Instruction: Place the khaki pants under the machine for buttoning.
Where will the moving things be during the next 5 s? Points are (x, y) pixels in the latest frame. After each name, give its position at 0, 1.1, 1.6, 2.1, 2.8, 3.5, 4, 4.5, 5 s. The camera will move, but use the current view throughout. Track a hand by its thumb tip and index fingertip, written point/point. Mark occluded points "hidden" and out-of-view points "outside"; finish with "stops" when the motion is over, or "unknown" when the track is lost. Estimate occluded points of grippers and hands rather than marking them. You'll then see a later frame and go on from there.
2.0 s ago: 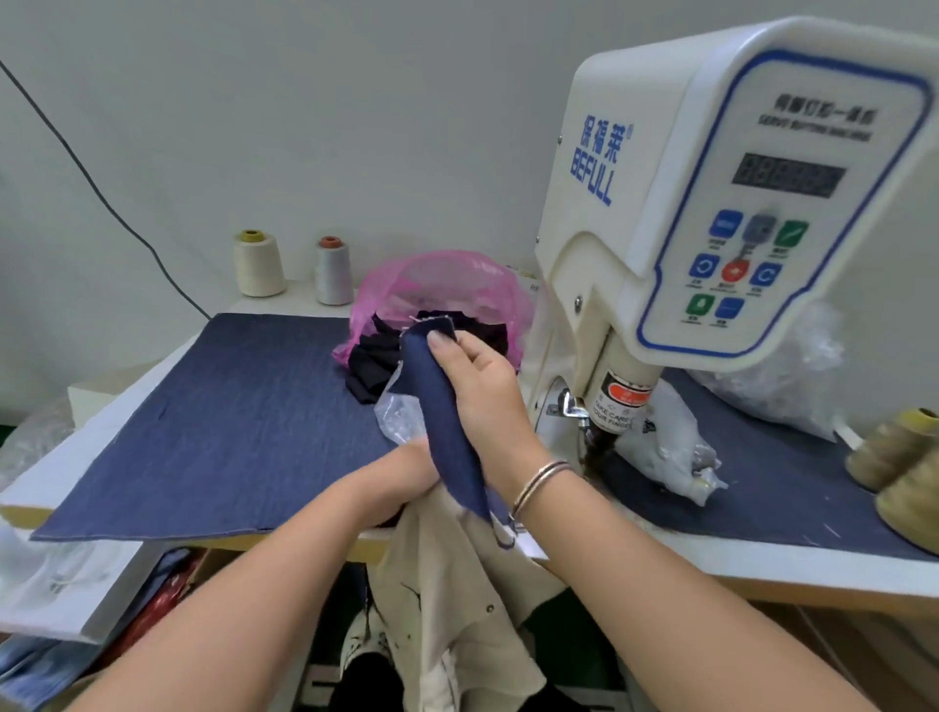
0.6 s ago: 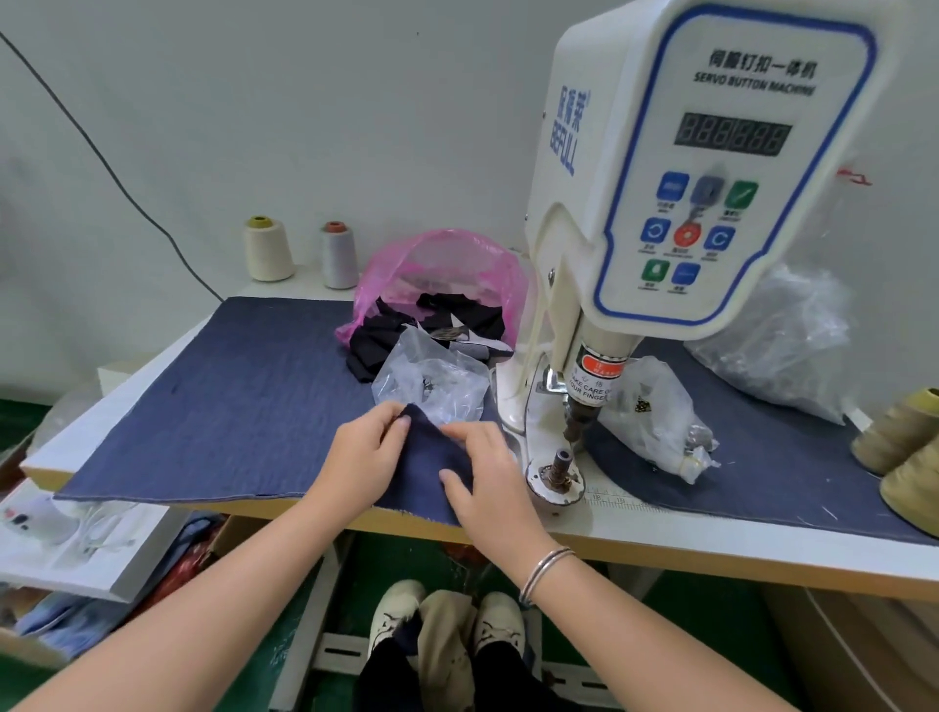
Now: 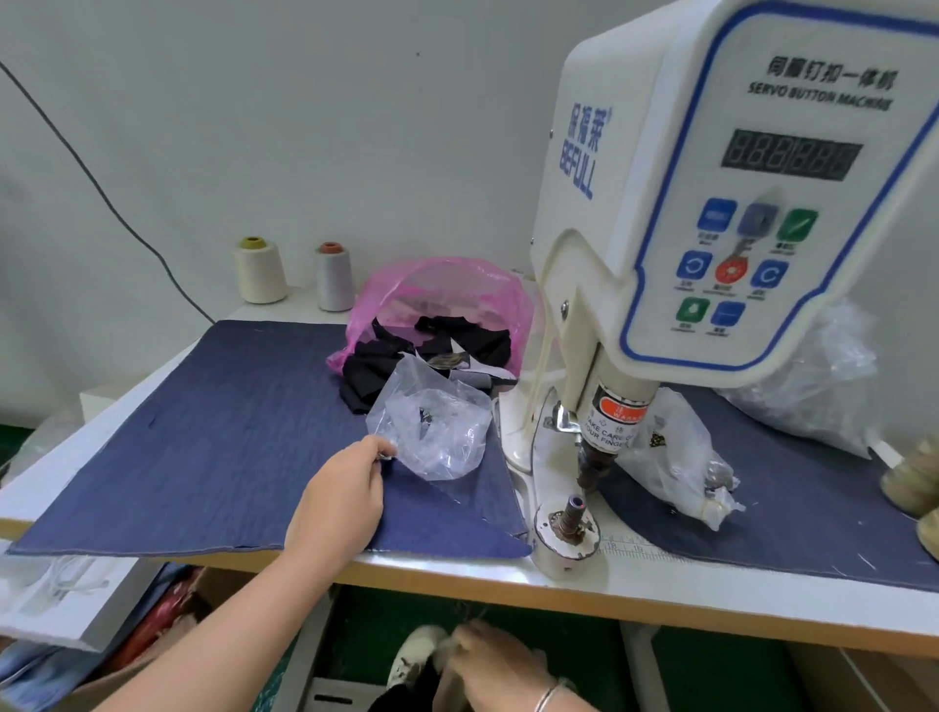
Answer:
khaki pants: (449, 687) (453, 705) hidden hidden (472, 689) (350, 609) (423, 641) (356, 621) (468, 662)
triangular blue denim scrap: (433, 514) (419, 499) hidden hidden (400, 476) (152, 591) (259, 691) (150, 658) (602, 382)
left hand: (370, 458)/(392, 448) (357, 439)/(385, 439) unknown
right hand: (462, 665)/(446, 645) (467, 682)/(468, 662) unknown

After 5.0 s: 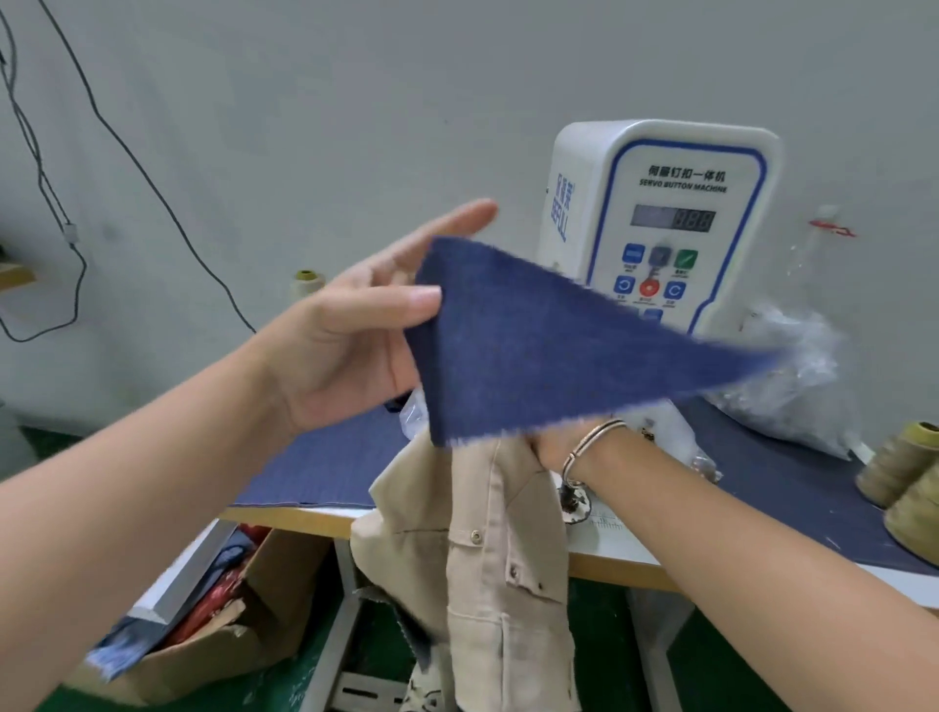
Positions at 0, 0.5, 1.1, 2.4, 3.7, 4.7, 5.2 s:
khaki pants: (477, 565) (477, 589) (483, 599) (586, 640) (523, 604) (569, 618) (576, 622)
triangular blue denim scrap: (543, 345) (468, 471) (476, 467) (557, 537) (495, 497) (544, 529) (582, 538)
left hand: (454, 311)/(507, 229) (489, 433)/(460, 423) (468, 428)/(439, 417) (531, 492)/(509, 506) (470, 469)/(465, 476) (504, 499)/(491, 512) (539, 496)/(530, 503)
right hand: (474, 388)/(479, 387) (475, 391)/(453, 402) (548, 494)/(520, 450) (637, 499)/(654, 522) (598, 482)/(605, 472) (656, 495)/(667, 484) (667, 443)/(648, 442)

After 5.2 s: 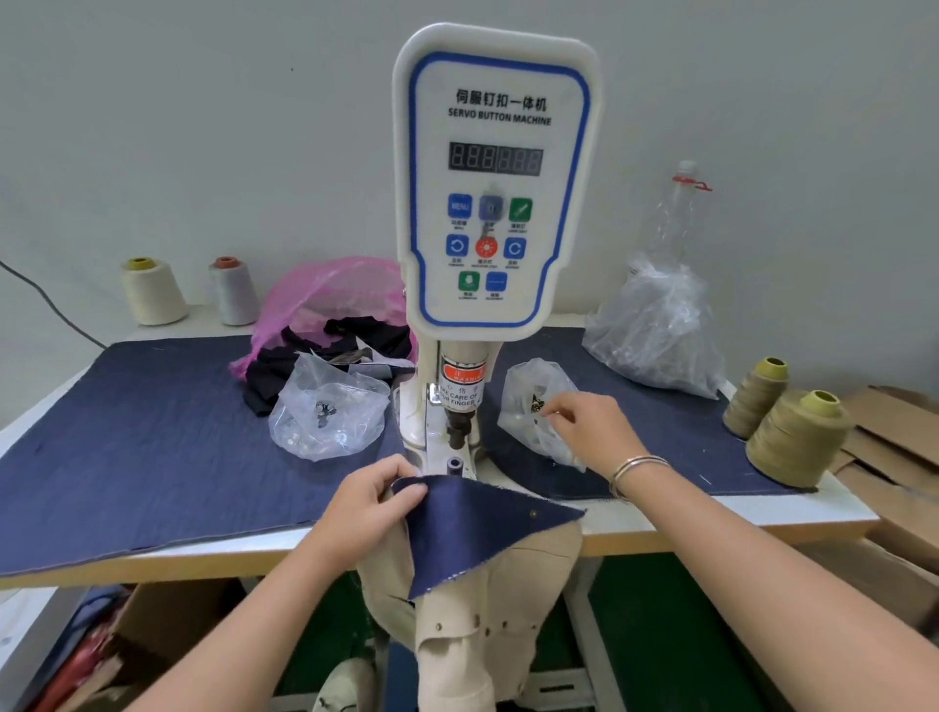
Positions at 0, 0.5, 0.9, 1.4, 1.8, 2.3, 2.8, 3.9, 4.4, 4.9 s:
khaki pants: (469, 617) (393, 634) (403, 644) (405, 646) (406, 647) (388, 643) (376, 624) (395, 644) (397, 650) (384, 637)
triangular blue denim scrap: (472, 526) (438, 558) (437, 555) (436, 554) (437, 555) (401, 569) (410, 566) (432, 556) stops
left hand: (424, 489)/(415, 498) (415, 508)/(395, 515) (415, 504)/(396, 514) (415, 504)/(398, 512) (414, 504)/(400, 514) (415, 499)/(408, 519) (414, 499)/(404, 512) (416, 506)/(402, 513) (415, 503)/(405, 513) (425, 502)/(422, 512)
right hand: (554, 410)/(537, 411) (547, 415)/(546, 421) (548, 404)/(547, 418) (451, 457)/(463, 461) (458, 449)/(450, 456) (410, 485)/(389, 467) (344, 400)/(338, 399) (462, 481)/(460, 479) (455, 457)/(453, 459) (471, 484)/(457, 471)

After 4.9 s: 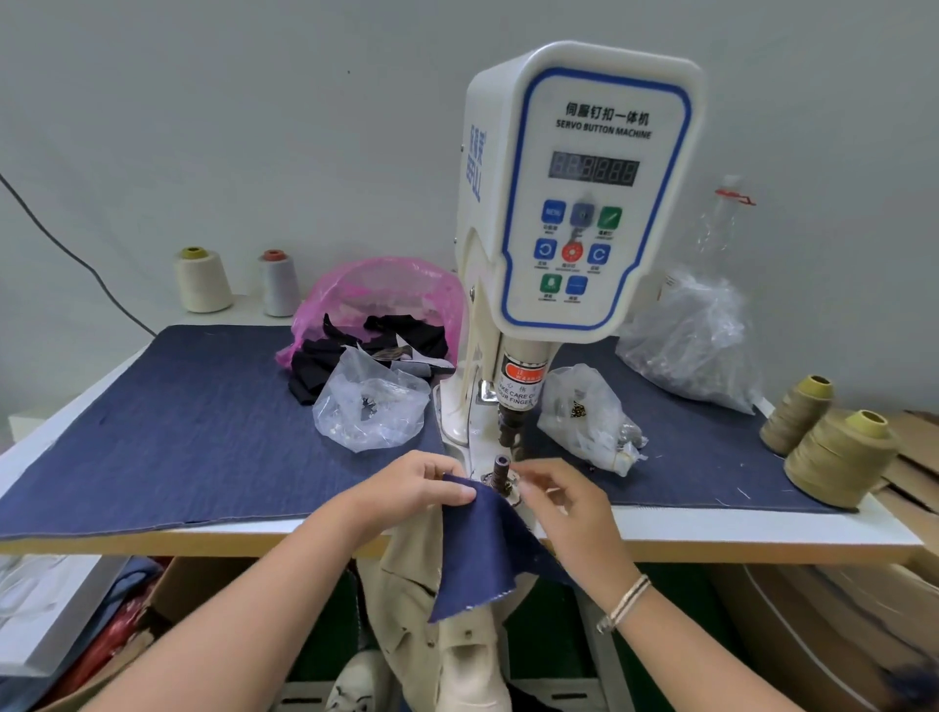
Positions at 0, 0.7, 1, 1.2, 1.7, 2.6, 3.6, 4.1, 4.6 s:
khaki pants: (433, 624) (512, 603) (514, 595) (516, 596) (514, 594) (511, 607) (286, 595) (323, 535) (228, 591)
triangular blue denim scrap: (484, 551) (519, 490) (522, 481) (522, 483) (522, 481) (532, 475) (458, 484) hidden hidden
left hand: (472, 496)/(470, 506) (468, 460)/(445, 472) (472, 452)/(452, 473) (477, 452)/(452, 473) (478, 453)/(451, 473) (487, 433)/(501, 413) (224, 186)/(263, 240) (51, 452)/(130, 417) (125, 305)/(177, 289)
right hand: (518, 482)/(508, 468) (549, 445)/(548, 459) (547, 439)/(539, 456) (547, 438)/(540, 456) (546, 440)/(540, 459) (541, 414)/(522, 430) (250, 306)/(240, 307) unknown

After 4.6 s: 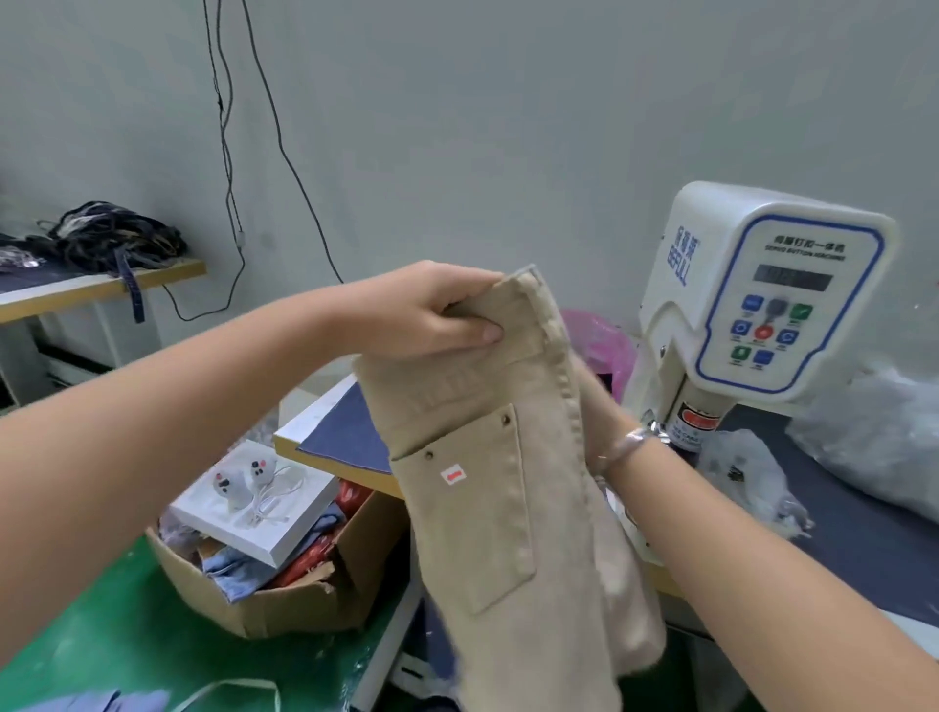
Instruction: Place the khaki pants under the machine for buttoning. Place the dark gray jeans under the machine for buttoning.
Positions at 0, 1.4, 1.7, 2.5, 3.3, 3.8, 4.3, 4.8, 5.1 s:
khaki pants: (506, 499) (365, 430) stops
dark gray jeans: hidden hidden hidden hidden hidden (518, 541) (637, 489) (534, 404) (433, 459)

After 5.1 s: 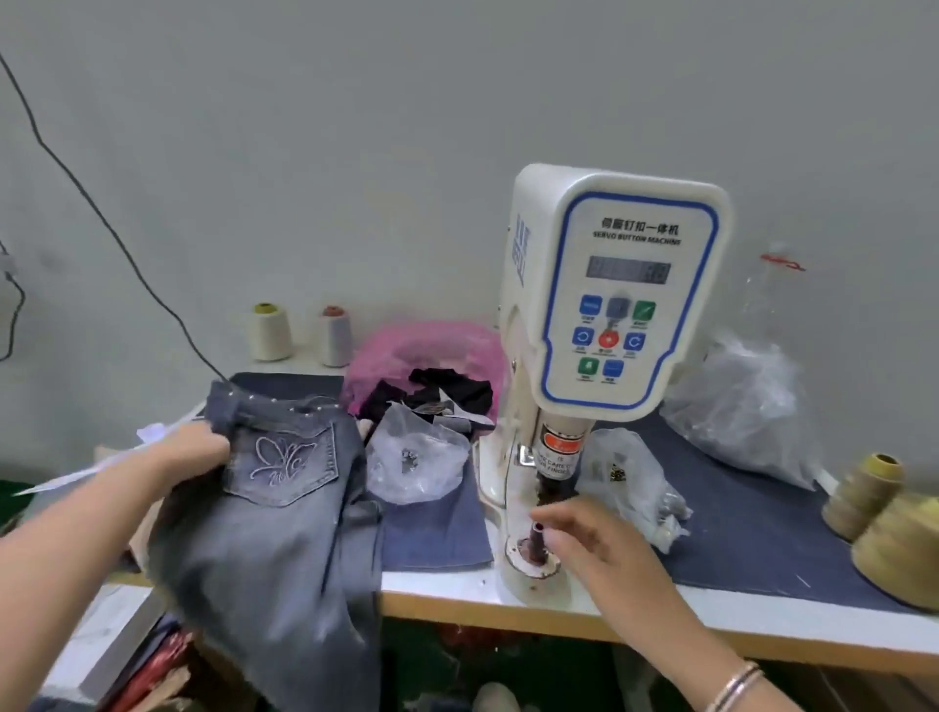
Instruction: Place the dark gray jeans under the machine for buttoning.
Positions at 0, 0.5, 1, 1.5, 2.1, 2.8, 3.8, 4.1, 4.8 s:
left hand: (224, 456)/(218, 458) (443, 518)/(454, 513) (444, 525)/(454, 524) (444, 521)/(454, 519) (443, 524)/(454, 522) (443, 523)/(454, 521) (446, 543)/(444, 526) (447, 552)/(443, 533) (448, 522)/(454, 516)
right hand: (537, 531)/(523, 519) (616, 480)/(608, 483) (590, 498)/(601, 485) (568, 507)/(565, 507) (538, 519)/(528, 523) (544, 512)/(534, 516) (422, 456)/(419, 466) (427, 452)/(424, 458) (477, 542)/(472, 550)

